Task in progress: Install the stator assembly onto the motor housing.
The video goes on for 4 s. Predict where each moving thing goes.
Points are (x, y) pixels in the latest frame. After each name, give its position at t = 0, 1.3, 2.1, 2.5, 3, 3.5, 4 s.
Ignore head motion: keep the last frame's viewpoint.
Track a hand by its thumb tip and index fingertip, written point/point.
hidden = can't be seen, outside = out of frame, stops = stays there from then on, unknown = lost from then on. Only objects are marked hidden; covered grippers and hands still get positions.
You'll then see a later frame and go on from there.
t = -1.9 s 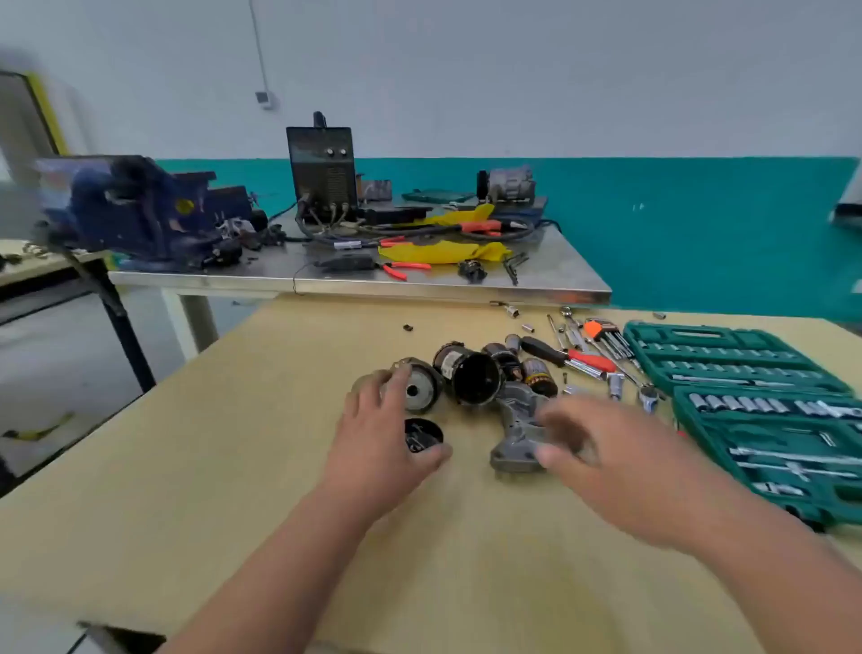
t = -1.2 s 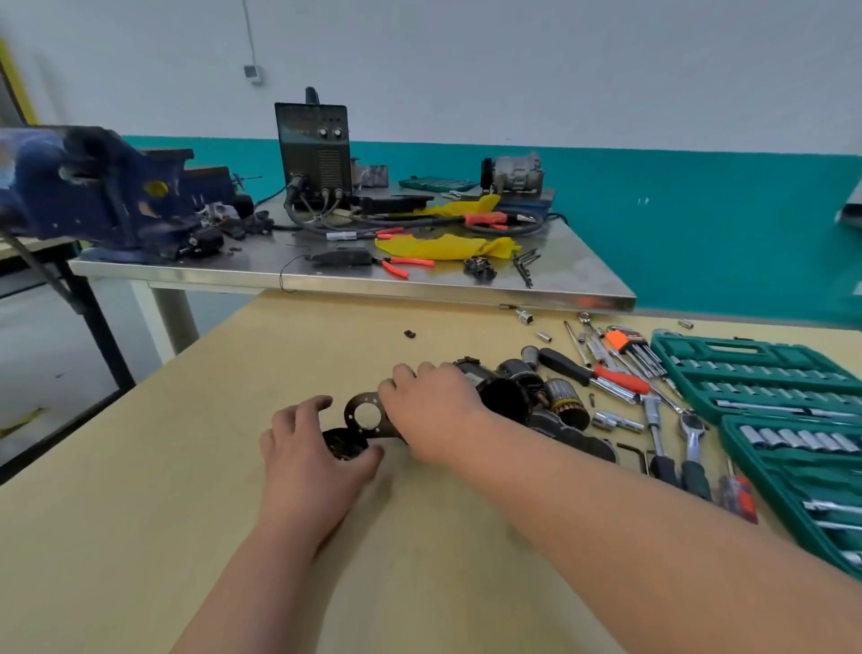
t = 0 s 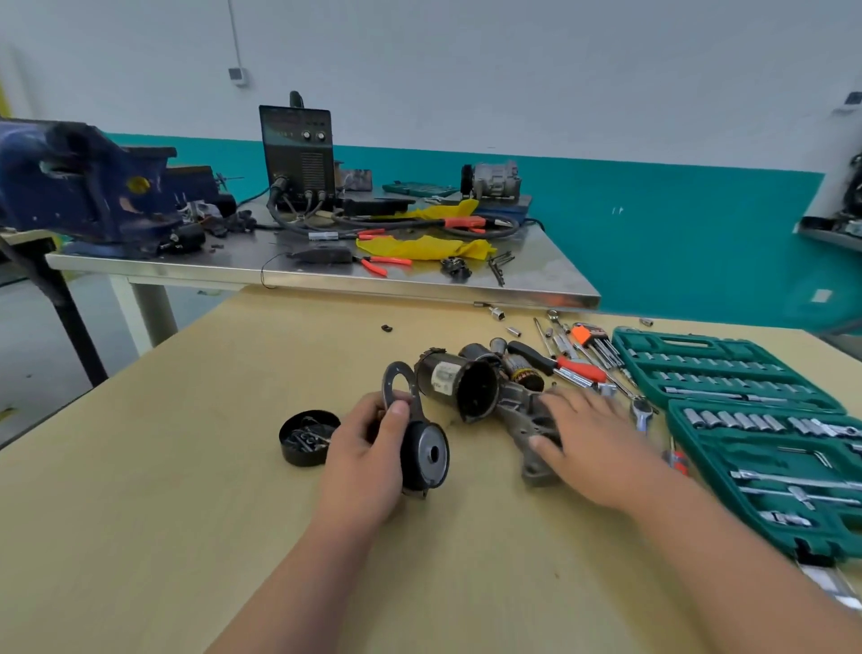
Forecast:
black round end cap: (310, 438) (310, 438) (310, 438) (310, 438) (310, 438) (319, 437) (393, 423)
pinion drive shaft with mounting plate: (420, 449) (471, 472) (612, 577) (633, 587) (563, 608) (531, 505) (536, 508)
black solenoid with copper terminals: (481, 360) (572, 410) (571, 473) (617, 478) (582, 459) (529, 408) (544, 411)
left hand: (398, 402)/(420, 400) (522, 502)/(486, 439) (624, 498)/(575, 456) (630, 530)/(577, 452) (584, 511)/(560, 415) (353, 451)/(330, 389) (376, 380)/(413, 388)
right hand: (527, 436)/(535, 390) (576, 376)/(523, 409) (577, 438)/(551, 423) (611, 520)/(591, 430) (558, 477)/(573, 413) (507, 413)/(527, 364) (519, 423)/(544, 371)

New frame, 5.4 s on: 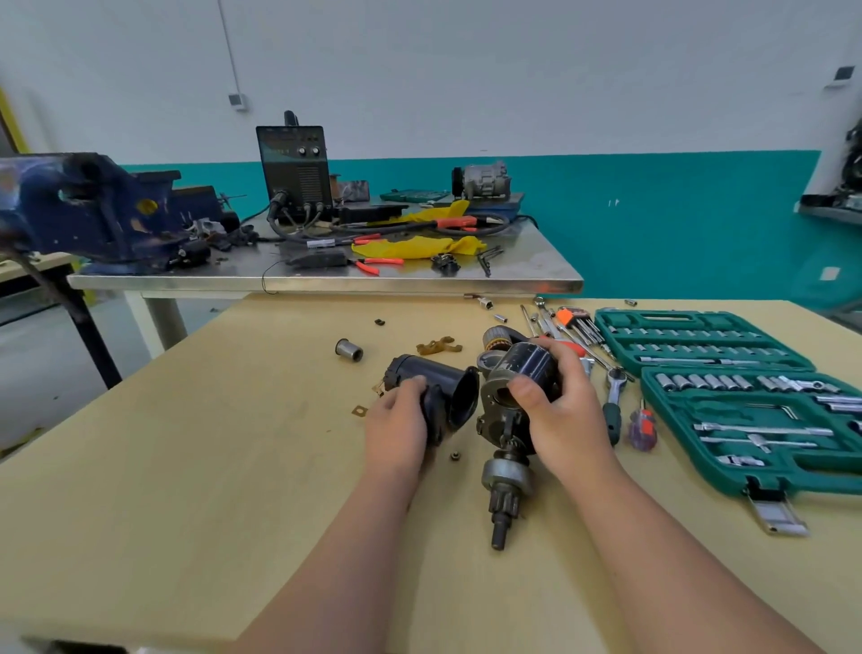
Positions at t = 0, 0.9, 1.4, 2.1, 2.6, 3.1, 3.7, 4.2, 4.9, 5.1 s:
black round end cap: (431, 414) (407, 410) (407, 420) (418, 423) stops
pinion drive shaft with mounting plate: (506, 458) (507, 459) (505, 459) (505, 461) (505, 460) (505, 460) (508, 460) (536, 467) (551, 468) (558, 463)
black solenoid with copper terminals: (527, 373) (528, 376) (526, 376) (522, 376) (522, 374) (524, 375) (514, 374) (536, 376) (552, 374) (557, 382)
left hand: (421, 377)/(429, 403) (395, 384)/(384, 409) (411, 448)/(398, 390) (335, 423)/(348, 408) (340, 413)/(340, 420) (341, 420)/(336, 419) (443, 339)/(445, 343) (526, 335)/(535, 342) (592, 356)/(552, 363) (617, 398)/(542, 363)
right hand: (506, 379)/(528, 336) (512, 378)/(530, 339) (510, 378)/(528, 341) (512, 374)/(526, 336) (511, 375)/(525, 335) (511, 376)/(531, 336) (506, 371)/(506, 337) (552, 334)/(545, 320) (610, 342)/(594, 351) (595, 399)/(571, 409)

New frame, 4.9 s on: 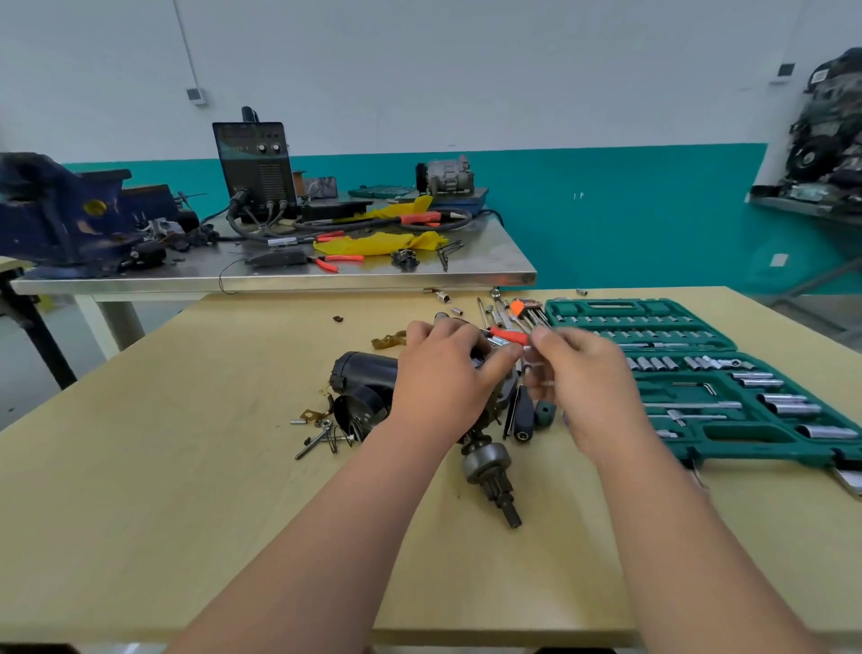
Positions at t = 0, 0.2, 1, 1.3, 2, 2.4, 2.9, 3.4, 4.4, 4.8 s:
pinion drive shaft with mounting plate: (481, 449) (488, 444) (460, 426) (470, 428) (463, 437) (464, 431) (434, 409) (433, 432) (457, 411) (460, 415)
black solenoid with copper terminals: (482, 361) (486, 368) (395, 491) (410, 451) (441, 410) (451, 408) (396, 385) (398, 394) (419, 433) (425, 440)
left hand: (514, 343)/(485, 351) (535, 380)/(477, 352) (391, 520)/(429, 456) (435, 489)/(440, 430) (464, 433)/(474, 377) (479, 443)/(494, 368) (419, 410)/(425, 364) (423, 414)/(426, 377) (426, 409)/(438, 395) (447, 421)/(459, 399)
right hand: (531, 329)/(517, 338) (520, 383)/(499, 393) (489, 363)/(476, 383) (488, 364)/(474, 381) (474, 356)/(465, 379) (465, 373)/(455, 379) (457, 400)/(453, 388) (429, 409)/(421, 401) (461, 433)/(451, 429) (466, 422)/(463, 440)

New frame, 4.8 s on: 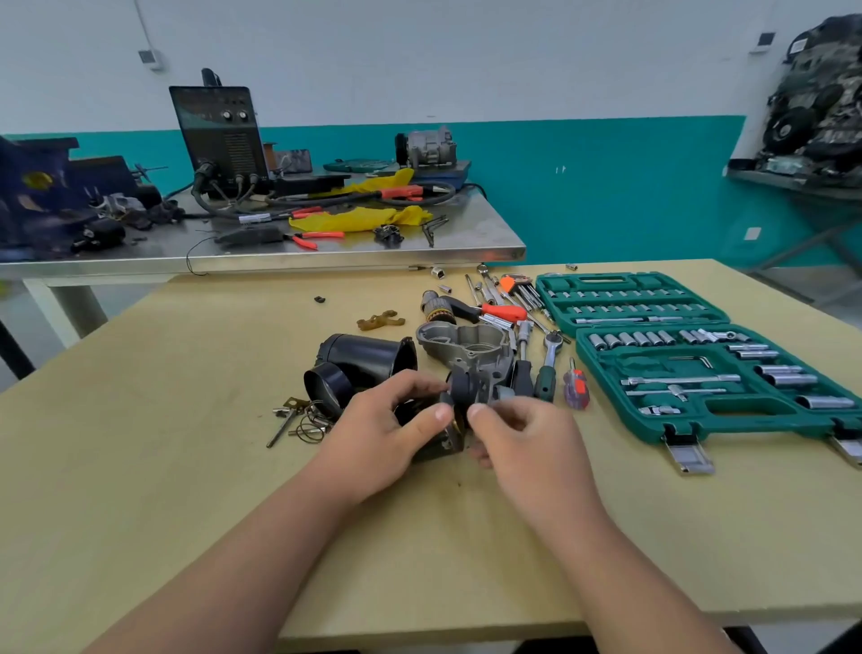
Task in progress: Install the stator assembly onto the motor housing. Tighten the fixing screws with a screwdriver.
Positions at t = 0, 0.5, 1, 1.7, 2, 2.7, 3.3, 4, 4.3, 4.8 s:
pinion drive shaft with mounting plate: (461, 399) (462, 387) (456, 400) (449, 404) (445, 405) (413, 423) (403, 425) stops
black solenoid with copper terminals: (424, 427) (425, 379) (438, 362) (454, 355) (453, 356) (396, 390) (379, 388) (364, 396) (372, 394) (374, 395)
left hand: (447, 406)/(459, 382) (440, 354)/(458, 341) (450, 324)/(456, 346) (487, 376)/(483, 349) (500, 369)/(480, 352) (447, 358)/(438, 363) (431, 349)/(428, 360) (413, 349)/(412, 362) (420, 353)/(419, 363) (423, 354)/(422, 362)
right hand: (468, 407)/(464, 425) (476, 366)/(468, 380) (464, 368)/(464, 393) (469, 399)/(463, 390) (469, 396)/(459, 399) (437, 399)/(420, 412) (416, 388)/(414, 406) (403, 394)/(405, 416) (411, 392)/(401, 407) (412, 386)/(408, 417)

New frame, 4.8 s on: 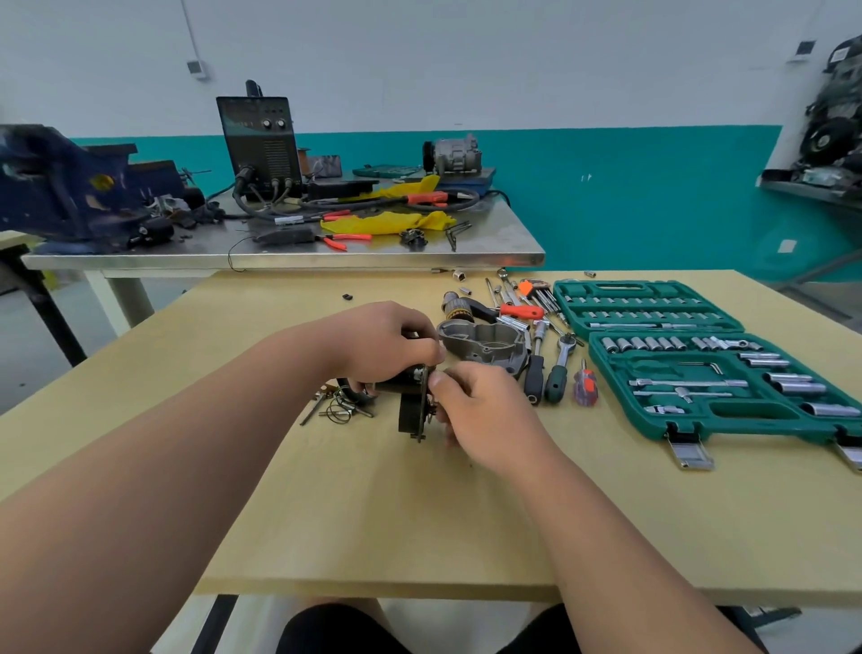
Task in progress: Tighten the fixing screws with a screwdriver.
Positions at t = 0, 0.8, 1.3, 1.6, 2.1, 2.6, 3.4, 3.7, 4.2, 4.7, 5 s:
pinion drive shaft with mounting plate: (416, 410) (439, 408) (428, 409) (429, 408) (430, 408) stops
black solenoid with copper terminals: (396, 380) (388, 381) (372, 389) (371, 389) (374, 386) (375, 388) (381, 388) (381, 384) stops
screwdriver with clear and red handle: (585, 384) (529, 393) (478, 400) (472, 398) (474, 398) (476, 397) (479, 396) (483, 391) (481, 403) (481, 395) (482, 396)
left hand: (441, 345)/(440, 353) (429, 343)/(432, 355) (405, 353)/(417, 364) (408, 352)/(419, 365) (410, 349)/(423, 363) (412, 351)/(426, 363) (420, 352)/(434, 364) (423, 349)/(434, 360) stops
right hand: (430, 373)/(426, 399) (601, 380)/(587, 351) (492, 393)/(477, 382) (493, 400)/(473, 379) (492, 401)/(471, 375) (494, 400)/(473, 371) (494, 364)/(480, 388) (469, 387)/(472, 387) (481, 347)/(472, 383) (472, 381)/(471, 367) (472, 385)/(468, 373)

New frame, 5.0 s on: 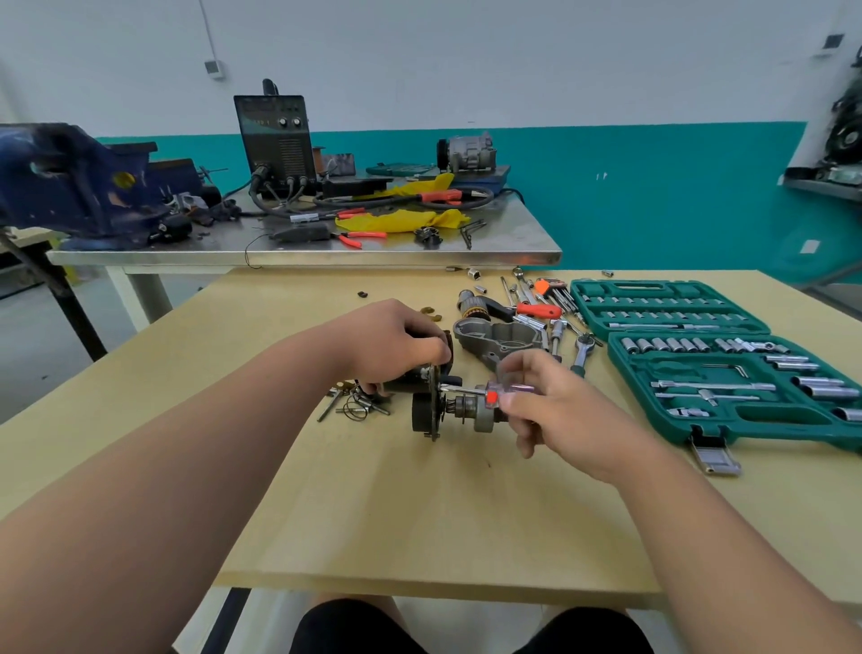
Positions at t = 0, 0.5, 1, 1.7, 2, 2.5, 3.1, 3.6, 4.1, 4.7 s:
pinion drive shaft with mounting plate: (455, 409) (455, 409) (454, 411) (455, 414) (452, 411) (449, 414) (442, 410) (440, 422) (459, 416) (459, 416)
black solenoid with copper terminals: (405, 382) (405, 382) (405, 385) (405, 389) (397, 388) (400, 386) (391, 388) (397, 456) (391, 450) (391, 450)
screwdriver with clear and red handle: (502, 395) (500, 394) (499, 396) (505, 389) (498, 392) (496, 405) (466, 395) (538, 420) hidden hidden
left hand: (447, 346)/(458, 355) (451, 346)/(459, 360) (449, 348)/(457, 361) (449, 356)/(457, 364) (437, 350)/(448, 366) (442, 354)/(454, 367) (421, 359)/(433, 367) (421, 489)/(412, 417) (351, 378)/(359, 374) (325, 373)/(326, 376)
right hand: (492, 384)/(488, 372) (493, 368)/(487, 379) (495, 367)/(485, 375) (495, 383)/(493, 386) (482, 399)/(487, 386) (470, 412)/(474, 387) (465, 375)/(482, 404) (511, 421)/(515, 408) (401, 337)/(394, 348) (446, 334)/(432, 337)

